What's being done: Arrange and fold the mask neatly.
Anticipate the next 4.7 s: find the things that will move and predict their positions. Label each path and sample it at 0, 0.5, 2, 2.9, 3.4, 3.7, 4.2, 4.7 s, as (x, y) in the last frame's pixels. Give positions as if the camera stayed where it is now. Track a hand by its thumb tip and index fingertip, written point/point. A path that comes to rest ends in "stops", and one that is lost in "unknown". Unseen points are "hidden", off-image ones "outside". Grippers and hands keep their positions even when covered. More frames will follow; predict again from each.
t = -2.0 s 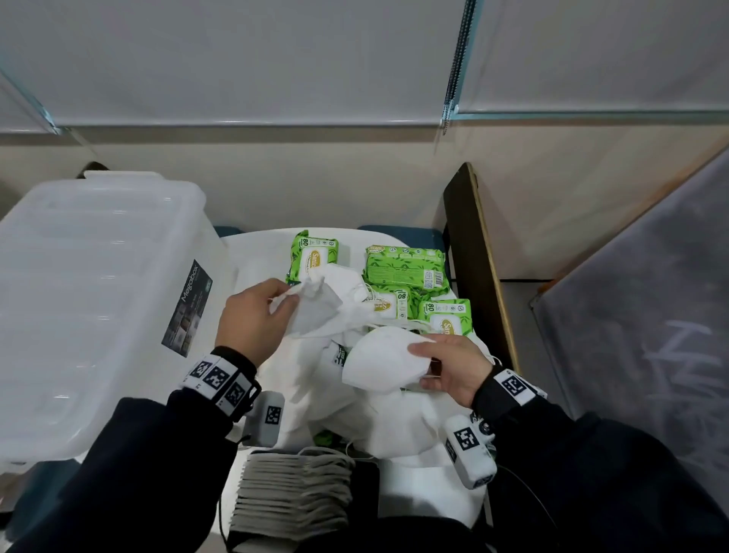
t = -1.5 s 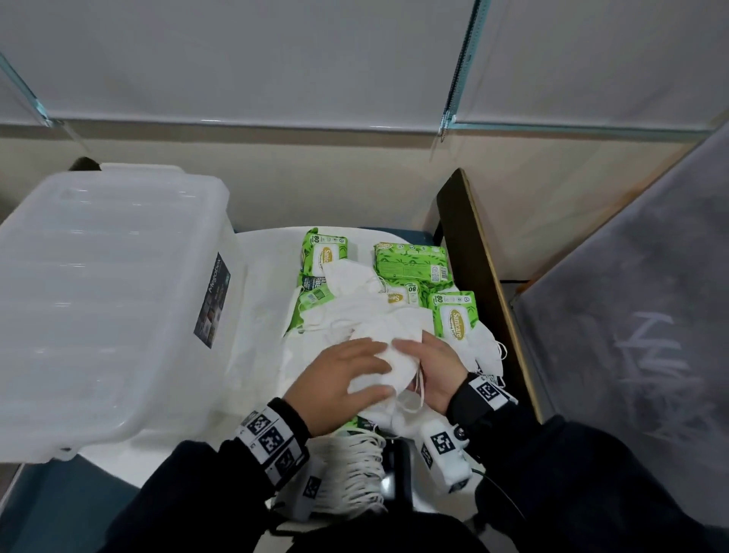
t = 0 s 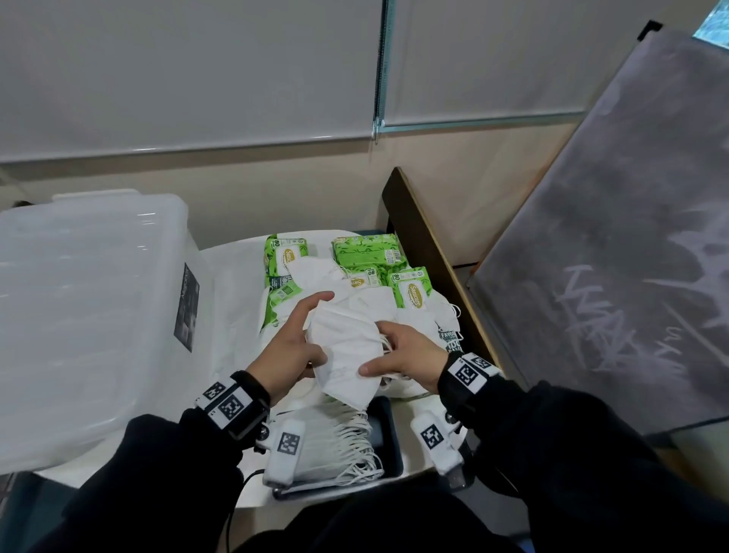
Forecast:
white folded mask: (346, 351) (367, 377) (242, 436) (323, 478) (328, 473) hidden hidden hidden
left hand: (317, 360)/(336, 305) (348, 384)/(352, 330) (219, 467)/(222, 461) (289, 474)/(297, 459) (280, 491)/(288, 478) (283, 487)/(282, 486) (279, 461)/(271, 472) (290, 477)/(275, 470)
right hand: (358, 373)/(355, 335) (398, 361)/(395, 366) (322, 504)/(307, 407) (339, 437)/(337, 415) (348, 452)/(363, 464) (356, 427)/(365, 431) (321, 415)/(332, 424) (343, 409)/(348, 423)

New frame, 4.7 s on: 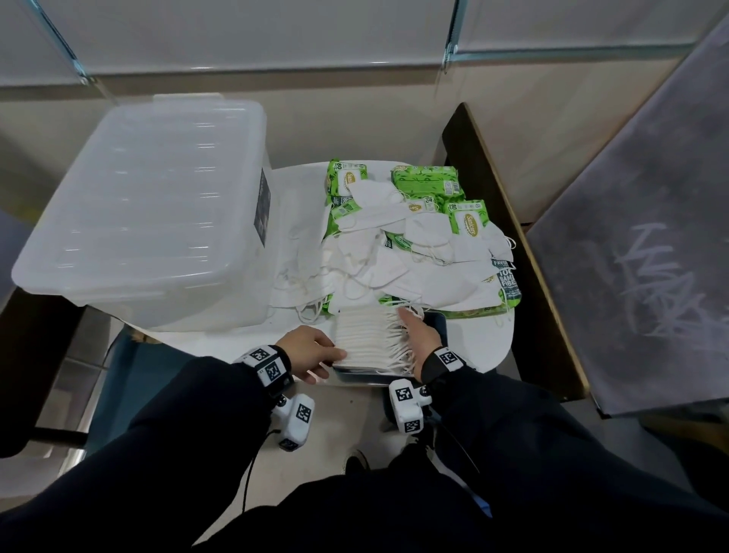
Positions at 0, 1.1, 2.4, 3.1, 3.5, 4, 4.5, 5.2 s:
white folded mask: (428, 229) (428, 229) (435, 223) (456, 204) (443, 202) (395, 230) (350, 263) (345, 268)
white folded mask: (374, 194) (374, 194) (374, 194) (385, 192) (346, 176) (385, 207) hidden hidden
left hand: (348, 352)/(334, 349) (366, 366)/(366, 290) (433, 202)/(430, 209) (375, 195)/(377, 180) (337, 170)/(333, 171) (368, 229)/(367, 218) (294, 265)/(324, 248) (327, 261)/(324, 252)
right hand: (397, 309)/(399, 322) (419, 301)/(417, 319) (458, 175)/(439, 208) (465, 224)/(459, 214) (454, 201)/(454, 210) (409, 224)/(401, 234) (383, 244)/(376, 262) (376, 242)/(359, 268)

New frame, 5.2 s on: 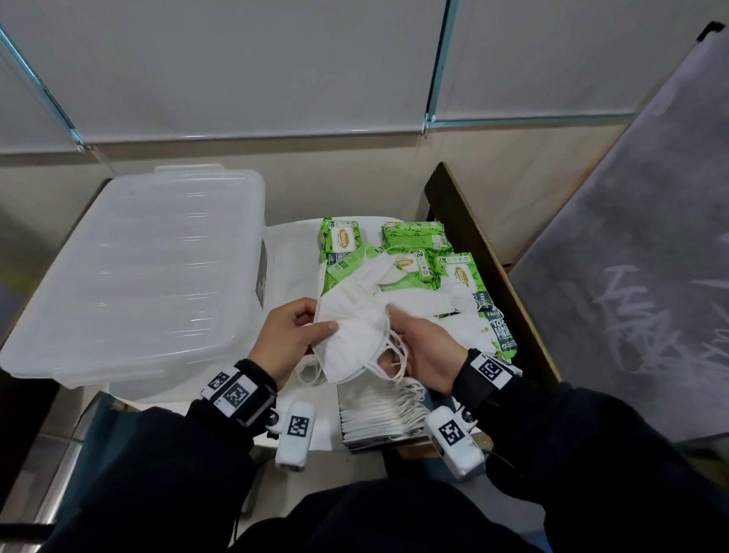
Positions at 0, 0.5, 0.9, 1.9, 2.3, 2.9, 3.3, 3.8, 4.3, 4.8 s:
white folded mask: (352, 336) (345, 343) (357, 373) (370, 380) (372, 404) (371, 409) (380, 406) hidden hidden hidden
left hand: (334, 329)/(330, 319) (332, 350)/(329, 333) (331, 353)/(337, 345) (341, 392)/(335, 388) (349, 414)/(348, 411) (352, 418)/(352, 416) (342, 408)/(342, 401) (353, 418)/(347, 411) (346, 393)/(339, 406) (360, 391)/(333, 370)
right hand: (382, 310)/(366, 336) (377, 341)/(391, 339) (382, 356)/(389, 361) (376, 370)/(379, 361) (375, 399)/(373, 356) (385, 419)/(395, 403) (422, 417)/(421, 410) (410, 363)/(414, 374) (388, 352)/(418, 346) (397, 356)/(416, 346)

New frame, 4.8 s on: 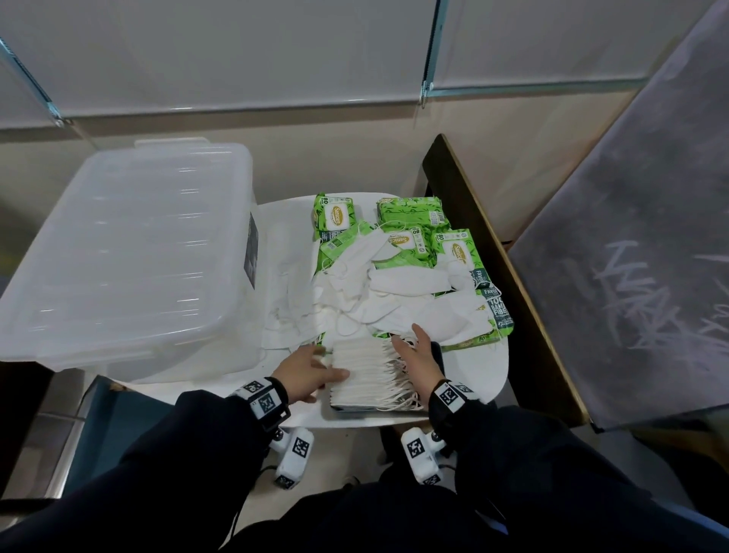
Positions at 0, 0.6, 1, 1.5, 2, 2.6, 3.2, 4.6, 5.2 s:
white folded mask: hidden hidden hidden hidden (376, 291) (376, 291) (400, 259) (346, 297) (351, 335)
long white fish-shaped mask: (357, 255) (357, 255) (357, 255) (357, 255) (351, 242) (343, 239) stops
left hand: (353, 370)/(327, 349) (359, 399)/(371, 339) (358, 357)/(346, 316) (347, 315)/(361, 273) (321, 254)/(334, 250) (343, 279)/(340, 255) (352, 221)/(348, 219) (321, 303)/(324, 285) (321, 320)/(333, 314)
right hand: (391, 335)/(411, 324) (401, 331)/(406, 325) (418, 320)/(424, 315) (391, 311)/(376, 292) (383, 296)/(389, 291) (379, 299)/(389, 295) (412, 264)/(412, 260) (370, 306)/(377, 306) (411, 304)/(413, 304)

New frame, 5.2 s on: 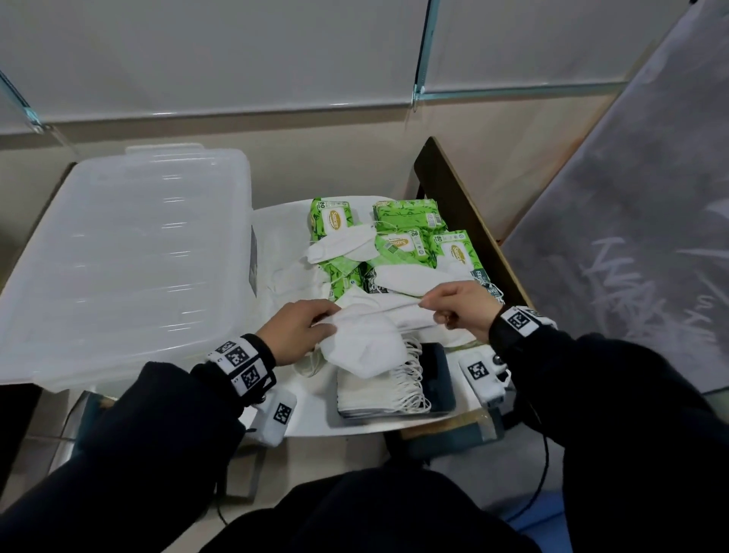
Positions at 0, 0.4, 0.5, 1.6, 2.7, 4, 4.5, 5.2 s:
white folded mask: (363, 341) (329, 325) (335, 322) (379, 398) hidden hidden hidden hidden
left hand: (330, 327)/(342, 320) (311, 343)/(313, 340) (315, 346)/(313, 339) (367, 404)/(362, 400) (339, 383)/(333, 396) (373, 403)/(380, 348) (378, 422)/(378, 340) (336, 321)/(329, 308)
right hand: (420, 307)/(422, 307) (393, 416)/(384, 335) (388, 408)/(385, 332) (380, 419)/(388, 395) (386, 352)/(377, 372) (420, 337)/(391, 354) (415, 335)/(401, 351) (378, 289)/(372, 285)

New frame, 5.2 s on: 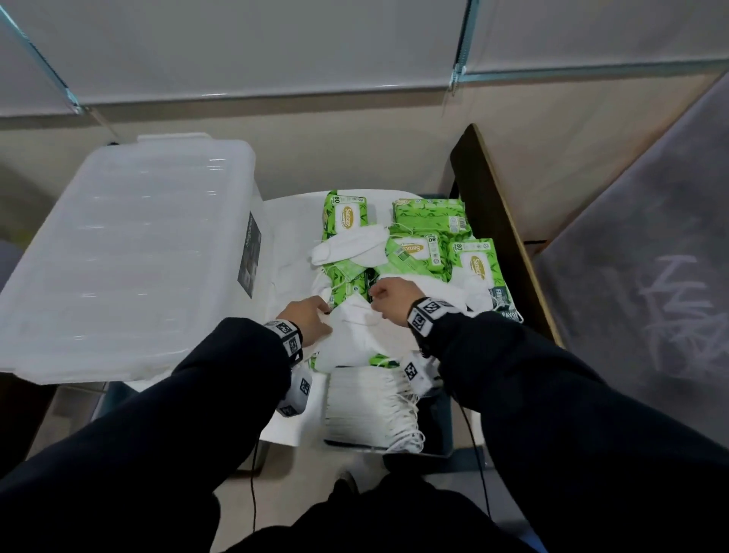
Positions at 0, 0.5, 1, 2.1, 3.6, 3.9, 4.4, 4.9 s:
white folded mask: (355, 322) (354, 316) (425, 215) (414, 289) (430, 327) (429, 330) (408, 299) (373, 305)
long white fish-shaped mask: (417, 332) (417, 332) (417, 332) (362, 282) (363, 315) (363, 315) (363, 315) hidden
left hand: (330, 331)/(326, 315) (341, 332)/(330, 316) (324, 329)/(298, 314) (329, 265)/(329, 258) (339, 331)/(342, 302) (358, 329)/(347, 304) (383, 304)/(384, 284) (375, 316)/(370, 259)
right hand: (375, 303)/(371, 297) (355, 292)/(360, 287) (449, 228)/(450, 222) (435, 284)/(434, 287) (441, 324)/(437, 318) (437, 327)/(436, 323) (426, 303)/(417, 298) (385, 325)/(377, 306)

